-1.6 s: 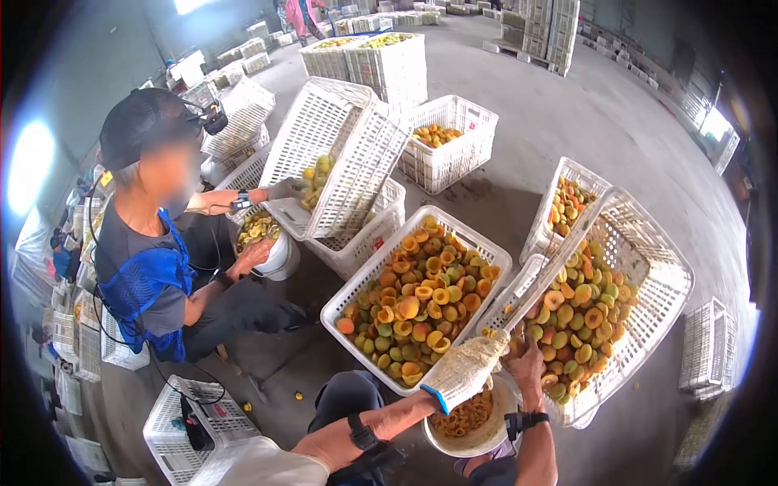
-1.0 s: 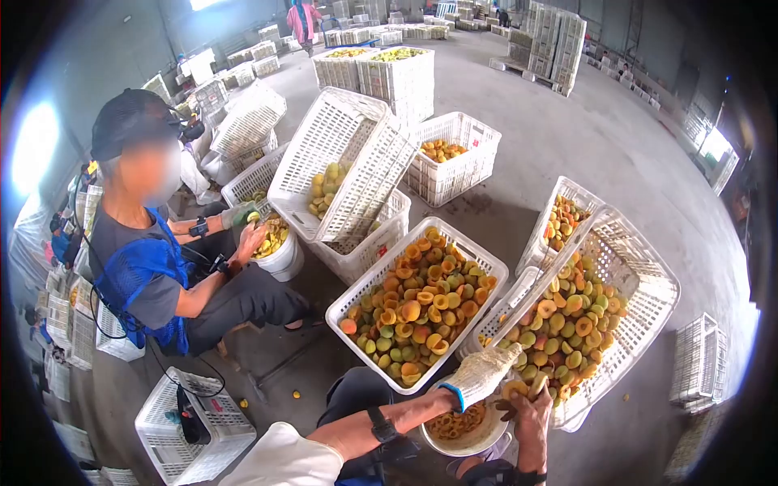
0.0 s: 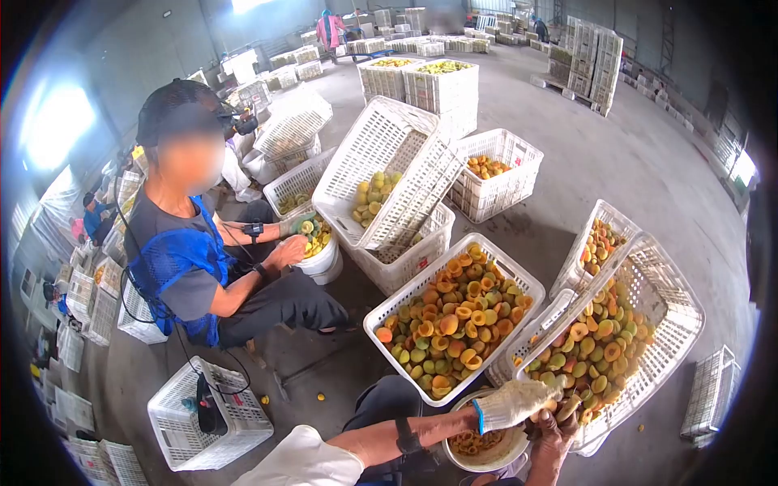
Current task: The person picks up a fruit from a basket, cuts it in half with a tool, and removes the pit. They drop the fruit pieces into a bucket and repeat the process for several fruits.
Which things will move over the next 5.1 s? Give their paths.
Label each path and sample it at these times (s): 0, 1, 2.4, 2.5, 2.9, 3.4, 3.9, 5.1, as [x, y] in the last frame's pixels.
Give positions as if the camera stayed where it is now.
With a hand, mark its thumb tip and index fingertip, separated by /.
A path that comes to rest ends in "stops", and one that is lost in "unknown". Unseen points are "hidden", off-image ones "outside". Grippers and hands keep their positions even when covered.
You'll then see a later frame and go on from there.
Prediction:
wooden-handled pitting tool: [568, 408] [580, 422] [543, 400] [542, 404] [535, 416] [541, 408] [539, 413] [535, 431]
peach half: [543, 409] [526, 378] [534, 387] [536, 390] [532, 393] [528, 390] [536, 396] [539, 409]
left hand: [542, 413]/[558, 391] [536, 366]/[539, 380] [533, 383]/[547, 355] [535, 385]/[549, 357] [534, 386]/[542, 364] [526, 386]/[539, 359] [532, 395]/[549, 373] [547, 394]/[555, 387]
right hand: [546, 412]/[551, 402] [552, 425]/[563, 415] [541, 424]/[546, 418] [539, 430]/[546, 422] [523, 436]/[523, 428] [538, 424]/[551, 412] [535, 435]/[544, 428] [526, 446]/[523, 434]

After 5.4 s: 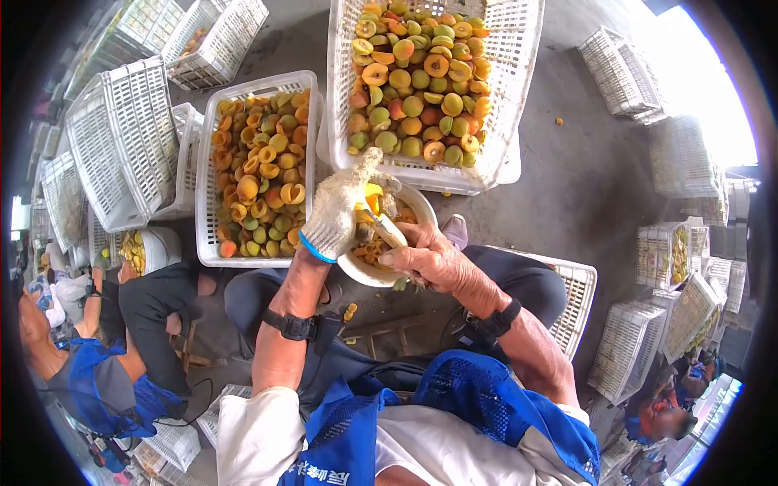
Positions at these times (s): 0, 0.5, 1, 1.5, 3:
wooden-handled pitting tool: [388, 230] [401, 261] [384, 254] [386, 228] [372, 243]
peach half: [371, 198] [279, 197] hidden hidden hidden
left hand: [363, 170]/[383, 165] [277, 176]/[275, 159] [262, 202]/[264, 191] [261, 194]/[243, 200] [280, 133]/[266, 122]
right hand: [388, 258]/[380, 251] [395, 283]/[399, 276] [383, 271]/[398, 262] [386, 251]/[403, 250] [371, 258]/[380, 249]

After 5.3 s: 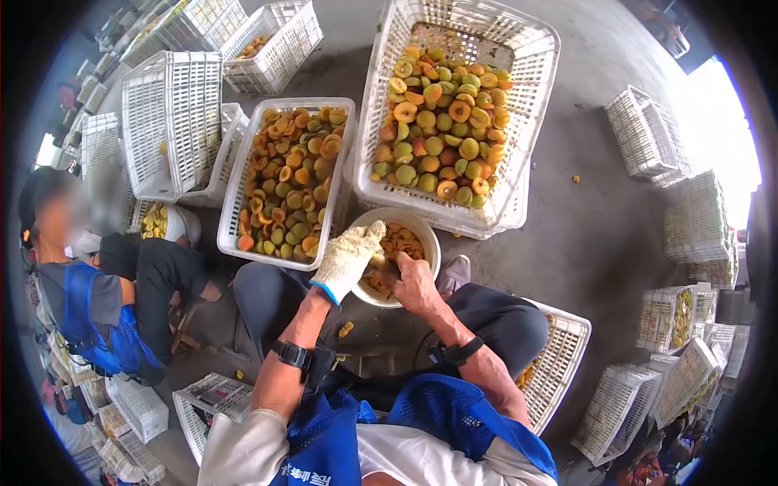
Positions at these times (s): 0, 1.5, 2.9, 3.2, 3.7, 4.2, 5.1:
wooden-handled pitting tool: [391, 267] [392, 258] [440, 124] [465, 217] [423, 335] [434, 352] [413, 325]
peach half: hidden hidden hidden [434, 220] [388, 343] [417, 353] [389, 271]
left hand: [371, 246]/[380, 226] [359, 269]/[367, 260] [395, 229]/[403, 217] [385, 225]/[393, 197] [380, 323]/[391, 297] [403, 347]/[420, 328] [380, 242]/[398, 244]
right hand: [381, 273]/[394, 268] [392, 265]/[395, 277] [438, 132]/[443, 119] [436, 224]/[439, 210] [398, 347]/[399, 334] [408, 355]/[407, 338] [392, 337]/[401, 319]

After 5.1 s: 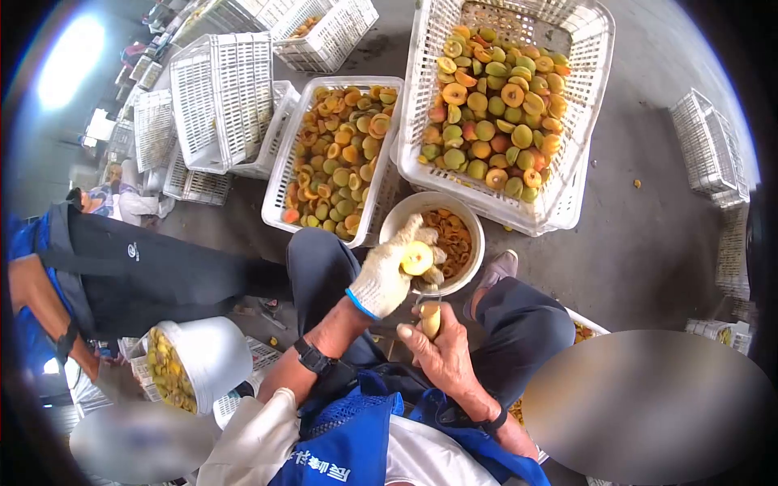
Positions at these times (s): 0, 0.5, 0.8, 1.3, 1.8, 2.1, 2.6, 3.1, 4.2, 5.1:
wooden-handled pitting tool: [429, 318] [459, 172] [468, 167] [450, 164] [444, 167] [425, 167] [420, 185] [416, 196] [448, 248] [417, 248]
peach half: [416, 258] [417, 172] [445, 188] [417, 171] [416, 179] [382, 167] [400, 182] [405, 192] [431, 237] [367, 209]
left hand: [408, 226]/[430, 230] [419, 178]/[419, 154] [437, 196]/[439, 171] [411, 167]/[420, 144] [406, 170]/[418, 155] [377, 148]/[395, 150] [400, 173]/[409, 179] [406, 188]/[412, 184] [428, 236]/[443, 222] [368, 190]/[377, 180]
right hand: [403, 328]/[419, 310] [443, 186]/[456, 182] [443, 173]/[452, 170] [421, 175]/[436, 168] [418, 180]/[425, 173] [407, 179]/[430, 175] [431, 206]/[432, 188] [431, 215]/[435, 201] [450, 278]/[451, 260] [425, 260]/[431, 245]

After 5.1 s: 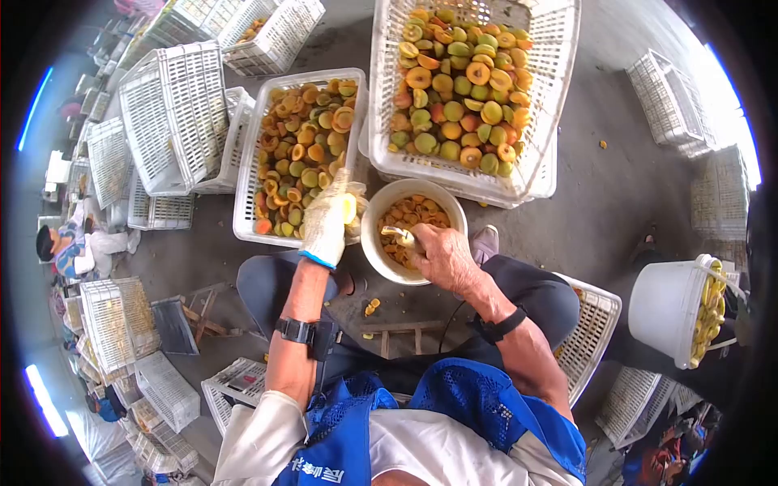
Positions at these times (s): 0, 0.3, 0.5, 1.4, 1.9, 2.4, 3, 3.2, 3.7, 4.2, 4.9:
wooden-handled pitting tool: [406, 239] [406, 229] [401, 232] [459, 101] [449, 134] [410, 209] [400, 221] [396, 218] [397, 231] [409, 233] [414, 241]
peach half: [348, 208] [296, 174] hidden hidden hidden hidden hidden hidden hidden hidden hidden
peach half: hidden hidden hidden [449, 108] [422, 138] [366, 208] [383, 213] [384, 213] [386, 218] [402, 222] [404, 229]
left hand: [347, 187]/[353, 176] [289, 153]/[294, 147] [294, 139]/[287, 145] [374, 173]/[375, 154] [368, 159]/[395, 166] [352, 183]/[368, 176] [362, 184]/[376, 184] [368, 189]/[372, 182] [381, 201]/[373, 178] [391, 204]/[389, 188] [400, 209]/[402, 195]
right hand: [417, 251]/[420, 234] [418, 247]/[421, 234] [416, 244]/[420, 235] [447, 120]/[460, 105] [429, 156]/[428, 141] [389, 224]/[411, 204] [408, 242]/[412, 230] [407, 244]/[411, 233] [400, 247]/[407, 235] [411, 249]/[415, 241] [416, 261]/[412, 263]

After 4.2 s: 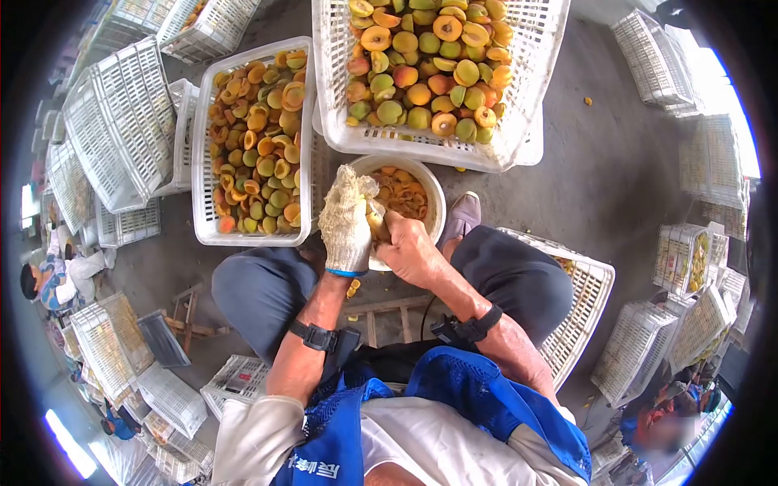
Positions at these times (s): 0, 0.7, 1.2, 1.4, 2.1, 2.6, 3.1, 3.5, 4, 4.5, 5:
wooden-handled pitting tool: [378, 225] [384, 238] [381, 238] [379, 248] [381, 196] [390, 112] [383, 107] [386, 186] [371, 215] [364, 230] [361, 225]
peach half: [370, 210] [373, 219] [317, 206] hidden hidden hidden hidden hidden hidden hidden hidden
peach half: hidden hidden hidden hidden hidden hidden [371, 132] [380, 213] [341, 234] [337, 222] [349, 223]
left hand: [353, 192]/[351, 173] [365, 198]/[366, 179] [300, 181]/[317, 168] [291, 165]/[274, 159] [354, 195]/[358, 164] [295, 154]/[308, 172] [333, 173]/[339, 165] [370, 220]/[376, 185] [338, 212]/[338, 176] [313, 189]/[342, 187] [320, 191]/[349, 192]
right hand: [382, 243]/[386, 232] [388, 263]/[384, 263] [388, 264]/[394, 249] [382, 269]/[392, 252] [373, 215]/[380, 200] [388, 128]/[395, 112] [373, 120]/[382, 117] [377, 186]/[369, 191] [354, 239]/[360, 223] [364, 253]/[380, 238] [379, 252]/[380, 231]

